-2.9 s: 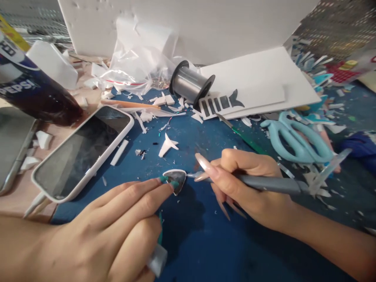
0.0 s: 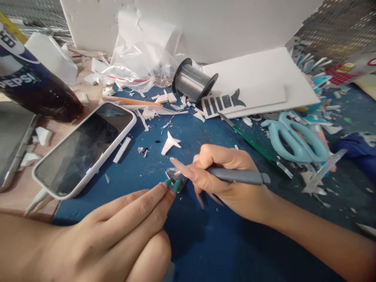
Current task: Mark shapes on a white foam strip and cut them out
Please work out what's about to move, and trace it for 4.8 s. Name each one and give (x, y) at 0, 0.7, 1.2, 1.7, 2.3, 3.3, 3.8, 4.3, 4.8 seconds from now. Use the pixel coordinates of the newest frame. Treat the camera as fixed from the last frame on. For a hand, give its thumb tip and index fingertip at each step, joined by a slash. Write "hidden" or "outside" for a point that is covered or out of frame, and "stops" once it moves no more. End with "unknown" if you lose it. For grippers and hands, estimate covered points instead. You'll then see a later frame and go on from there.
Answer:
gray marker pen: (223, 175) (228, 173) (227, 174) (237, 172) (232, 173) (247, 172) (247, 170) (248, 169) (251, 170)
left hand: (154, 244)/(148, 238) (153, 250)/(150, 238) (155, 244)/(151, 236) (155, 247)/(147, 238) (153, 244)/(145, 239) (152, 243)/(145, 239) (150, 243)/(145, 240) (147, 240)/(143, 241) (148, 240)/(145, 239)
right hand: (178, 167)/(211, 182) (187, 161)/(222, 179) (187, 164)/(220, 182) (196, 159)/(227, 186) (191, 161)/(223, 184) (199, 152)/(232, 185) (202, 149)/(226, 186) (203, 147)/(230, 183) (207, 150)/(234, 187)

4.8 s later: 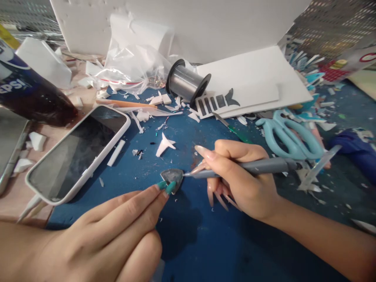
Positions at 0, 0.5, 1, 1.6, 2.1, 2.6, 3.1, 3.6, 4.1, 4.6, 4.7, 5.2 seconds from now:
gray marker pen: (242, 169) (228, 170) (223, 172) (256, 195) (250, 202) (267, 213) (302, 205) hidden (222, 223) (209, 213) (207, 211) (202, 139)
translucent gray marker cap: hidden hidden hidden (146, 204) (149, 223) (147, 264) (146, 239) (157, 195) (165, 186) (170, 184) (169, 182) (173, 123)
gray triangular foam piece: (173, 179) (173, 179) (173, 179) (173, 179) (183, 195) (188, 195) (184, 184) stops
left hand: (142, 242)/(140, 242) (145, 242)/(141, 240) (141, 244)/(141, 242) (149, 202)/(149, 208) (149, 220)/(151, 229) (134, 244)/(152, 260) (140, 239)/(151, 247) (155, 210)/(160, 209) (160, 222)/(169, 198) (161, 217)/(169, 194) (162, 214)/(169, 189) (157, 210)/(166, 173)
right hand: (199, 150)/(227, 187) (186, 158)/(218, 181) (182, 161)/(214, 180) (212, 166)/(208, 184) (213, 176)/(200, 186) (225, 173)/(217, 194) (247, 165)/(223, 168) unknown

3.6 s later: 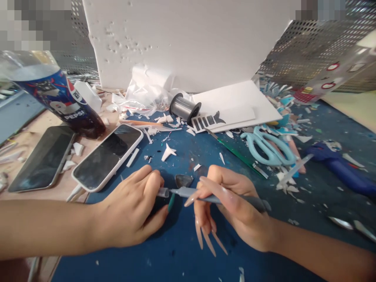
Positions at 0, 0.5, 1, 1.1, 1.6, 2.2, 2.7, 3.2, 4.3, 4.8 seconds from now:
gray marker pen: (220, 198) (202, 185) (199, 193) (197, 192) (194, 146) stops
translucent gray marker cap: (162, 192) (168, 188) (172, 187) (171, 185) (174, 137) stops
gray triangular foam piece: (184, 180) (184, 180) (184, 180) (184, 180) (184, 180) (177, 181) (161, 168) hidden (157, 163) (157, 163)
white foam strip with gray shapes: (224, 118) (224, 118) (224, 118) (224, 118) (224, 118) (225, 122) (249, 113) (214, 185) (201, 202) (186, 203)
green craft knife: (236, 153) (236, 153) (236, 153) (236, 153) (236, 153) (236, 153) (236, 153) (236, 153) (237, 141) (223, 176)
left hand: (161, 198)/(164, 196) (164, 214)/(171, 194) (165, 210)/(171, 192) (165, 207)/(171, 187) (162, 195)/(169, 167) (182, 193)/(186, 174) (168, 175)/(169, 160) (160, 190)/(177, 188) (160, 209)/(165, 202) (169, 222)/(167, 205)
right hand: (213, 186)/(209, 203) (193, 188)/(209, 193) (203, 227)/(224, 221) (202, 217)/(222, 213) (213, 134)/(216, 127) (238, 129)/(235, 103) (258, 125)/(283, 109) (216, 208)/(241, 218) (231, 152)/(244, 161) (208, 168)/(215, 189)

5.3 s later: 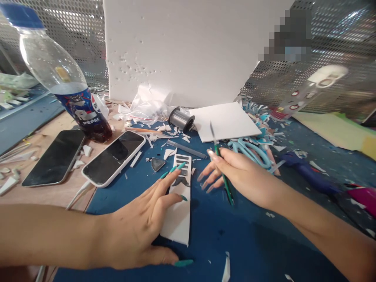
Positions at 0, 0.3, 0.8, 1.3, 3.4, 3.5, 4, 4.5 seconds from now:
white foam strip with gray shapes: (179, 196) (179, 208) (175, 216) (179, 207) stops
green craft knife: (221, 163) (214, 183) (211, 164) (200, 162) hidden (193, 168) hidden hidden
left hand: (178, 262)/(182, 200) (173, 269)/(184, 215) outside/(189, 244) (156, 268)/(189, 197) (170, 241)/(195, 204) (172, 243)/(194, 204) (160, 247)/(193, 208) (165, 251)/(192, 204)
right hand: (206, 154)/(210, 167) (196, 165)/(197, 177) (201, 163)/(210, 168) (205, 161)/(186, 155) unknown

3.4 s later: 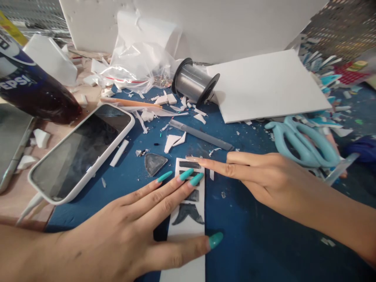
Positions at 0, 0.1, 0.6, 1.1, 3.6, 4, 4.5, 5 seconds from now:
left hand: (173, 269)/(211, 224) (175, 271)/(210, 221) (159, 275)/(210, 237) (165, 281)/(206, 222) outside/(213, 231) outside/(211, 229) outside/(207, 228) outside/(208, 228)

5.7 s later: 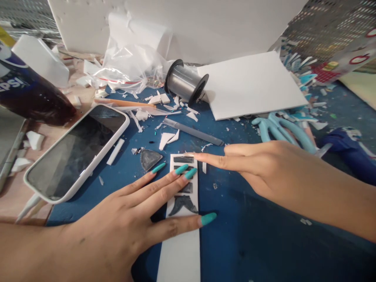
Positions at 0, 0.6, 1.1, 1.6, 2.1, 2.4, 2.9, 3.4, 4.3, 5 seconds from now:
right hand: (242, 159)/(189, 154) (248, 160)/(193, 155) (244, 159)/(193, 156) (237, 156)/(193, 155) (244, 161)/(200, 156) (242, 158)/(199, 155) (237, 156)/(195, 156) (239, 160)/(197, 159) (266, 166)/(205, 159) (238, 162)/(185, 158)

